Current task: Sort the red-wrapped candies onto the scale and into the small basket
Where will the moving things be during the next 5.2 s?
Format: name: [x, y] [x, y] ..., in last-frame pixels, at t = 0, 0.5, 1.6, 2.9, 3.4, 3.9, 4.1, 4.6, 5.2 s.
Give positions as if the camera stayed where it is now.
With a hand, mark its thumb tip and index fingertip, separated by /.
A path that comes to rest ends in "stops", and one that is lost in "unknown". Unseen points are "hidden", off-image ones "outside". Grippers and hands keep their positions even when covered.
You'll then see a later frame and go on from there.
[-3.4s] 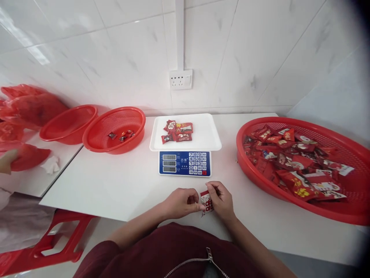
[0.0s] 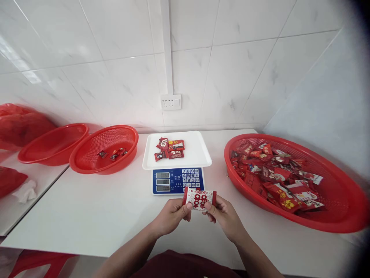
white and red patterned candy packet: [199, 199] [204, 202] [268, 171] [266, 169] [265, 167] [261, 166] [264, 165] [268, 169] [269, 171]
small red plastic basket: [104, 149] [104, 149] [104, 149] [62, 162] [62, 162] [62, 162] [62, 162] [62, 162] hidden
small red plastic basket: [54, 144] [54, 144] [54, 144] [54, 144] [68, 138] [77, 133] [82, 138] [114, 151] [113, 153]
left hand: [192, 202]/[188, 219] [189, 203]/[187, 222] [108, 165]/[111, 166] [105, 150]/[96, 146] unknown
right hand: [204, 201]/[201, 203] [208, 212]/[209, 222] [263, 181]/[271, 167] [259, 182]/[258, 173] [259, 180]/[257, 176] [255, 179]/[253, 177] [255, 179]/[252, 176] [256, 182]/[253, 177] [257, 185]/[254, 178]

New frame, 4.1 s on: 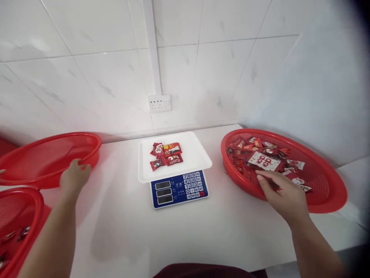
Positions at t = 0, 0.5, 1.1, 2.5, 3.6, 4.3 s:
white and red patterned candy packet: [265, 161] [269, 164] [271, 166] stops
small red plastic basket: [51, 158] [101, 169] stops
small dark red candy: [156, 164] [156, 164] [156, 164] [103, 188] stops
red candy with white emblem: [158, 148] [158, 148] [158, 148] [159, 149] hidden [116, 173]
small red candy: hidden hidden hidden hidden [156, 151] [140, 149]
left hand: [87, 168]/[79, 165] [120, 193]/[119, 189] [159, 168]/[158, 167] [164, 150]/[158, 146] [139, 150]/[138, 145] [143, 149]/[143, 144]

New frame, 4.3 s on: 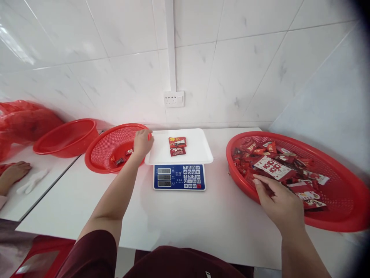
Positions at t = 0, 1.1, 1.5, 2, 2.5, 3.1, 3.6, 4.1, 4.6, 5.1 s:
white and red patterned candy packet: [273, 168] [273, 167] [270, 167] [266, 163] hidden hidden hidden hidden hidden hidden
red and yellow candy packet: [177, 141] [173, 148] hidden hidden hidden hidden hidden hidden hidden hidden
dark red candy packet with white lettering: [177, 151] [180, 150] [169, 144] hidden hidden hidden hidden hidden hidden hidden
red packet with gold characters: hidden hidden hidden hidden hidden [281, 149] [186, 187] [195, 202] [202, 207] [214, 197]
plain red candy packet: hidden hidden hidden hidden hidden hidden [233, 197] [182, 152] stops
left hand: [152, 136]/[153, 133] [178, 151]/[176, 148] [166, 145]/[167, 142] [187, 195]/[190, 195] [201, 218]/[205, 223] [201, 214]/[203, 220] [184, 181]/[191, 178] [195, 205]/[200, 201] [202, 210]/[205, 208] [120, 163]/[130, 166]
right hand: [257, 180]/[253, 175] [258, 181]/[253, 175] [258, 181]/[253, 176] [265, 181]/[262, 160] [283, 175]/[270, 161] [293, 155]/[286, 145] [203, 193]/[195, 187] [191, 136]/[194, 127] [196, 197]/[203, 205] [216, 185]/[222, 196]

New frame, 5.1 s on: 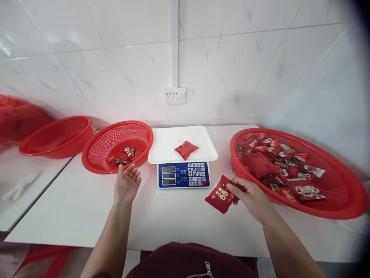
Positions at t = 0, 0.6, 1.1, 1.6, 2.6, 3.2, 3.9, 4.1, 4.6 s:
small red plastic basket: [117, 146] [107, 150] [113, 151] stops
red packet with gold characters: [222, 194] [217, 183] [209, 176] [212, 183] [219, 191] [201, 146] [189, 143] stops
plain red candy packet: [186, 150] [186, 150] [186, 150] [186, 150] [163, 127] [175, 151] stops
left hand: [122, 163]/[133, 166] [98, 172]/[109, 170] [138, 175]/[139, 181] [171, 168]/[171, 169] [159, 129]/[161, 133] [181, 175]/[183, 178] [207, 216]/[207, 221] [203, 216]/[204, 221] [203, 216]/[206, 220]
right hand: [225, 183]/[230, 193] [224, 179]/[222, 179] [215, 173]/[215, 174] [218, 177]/[217, 181] [228, 186]/[225, 188] [217, 155]/[214, 150] [267, 177]/[254, 160] [264, 160]/[256, 155] [266, 153]/[272, 152]

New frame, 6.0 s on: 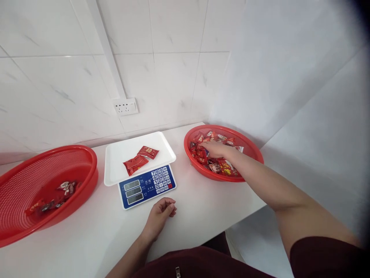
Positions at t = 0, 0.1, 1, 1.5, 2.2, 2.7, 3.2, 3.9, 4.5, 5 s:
large red packet with colorful cartoon print: hidden hidden [207, 148] [172, 189] [179, 184] [227, 153] stops
small orange-red candy: hidden hidden hidden hidden hidden hidden hidden [161, 143] [125, 160] [125, 160]
small orange-red candy: hidden hidden hidden hidden hidden hidden hidden hidden [148, 139] [142, 160]
left hand: [176, 204]/[176, 204] [176, 204]/[176, 204] [178, 204]/[178, 204] [161, 189]/[158, 183] [175, 183]/[172, 176] [167, 196]/[167, 194] [168, 201]/[169, 198] [170, 204]/[171, 201] [169, 206]/[172, 203] [170, 207]/[173, 203]
right hand: [208, 154]/[200, 149] [210, 152]/[207, 151] [205, 139]/[203, 142] [171, 189]/[171, 181] [189, 188]/[187, 167] [208, 155]/[202, 143] [196, 160]/[196, 158] [159, 142]/[157, 137] [141, 144]/[140, 140] [145, 143]/[145, 140]

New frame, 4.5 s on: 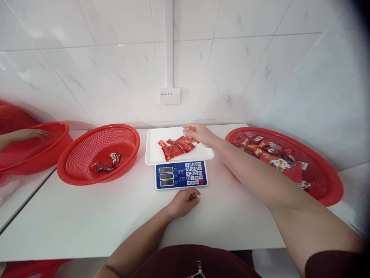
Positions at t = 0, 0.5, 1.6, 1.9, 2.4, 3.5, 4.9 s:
plain red candy packet: [172, 152] [172, 152] [172, 152] [172, 152] [172, 152] [172, 152] [183, 147]
small orange-red candy: [188, 129] [179, 149] [179, 149] [179, 149] [179, 149] hidden hidden
small orange-red candy: hidden [192, 156] [192, 156] [192, 156] [192, 156] [192, 156] [190, 147]
small orange-red candy: hidden [201, 143] [214, 169] [233, 210] [224, 218] [216, 206] [215, 206]
left hand: [200, 200]/[203, 198] [200, 200]/[203, 198] [200, 202]/[202, 199] [200, 201]/[202, 198] [205, 200]/[206, 198] [184, 143]/[181, 138] [189, 150]/[188, 142]
right hand: [183, 133]/[181, 128] [190, 132]/[189, 129] [201, 154]/[199, 150] [218, 189]/[216, 188] [210, 198]/[205, 196] [207, 206]/[203, 201] [206, 204]/[202, 201]

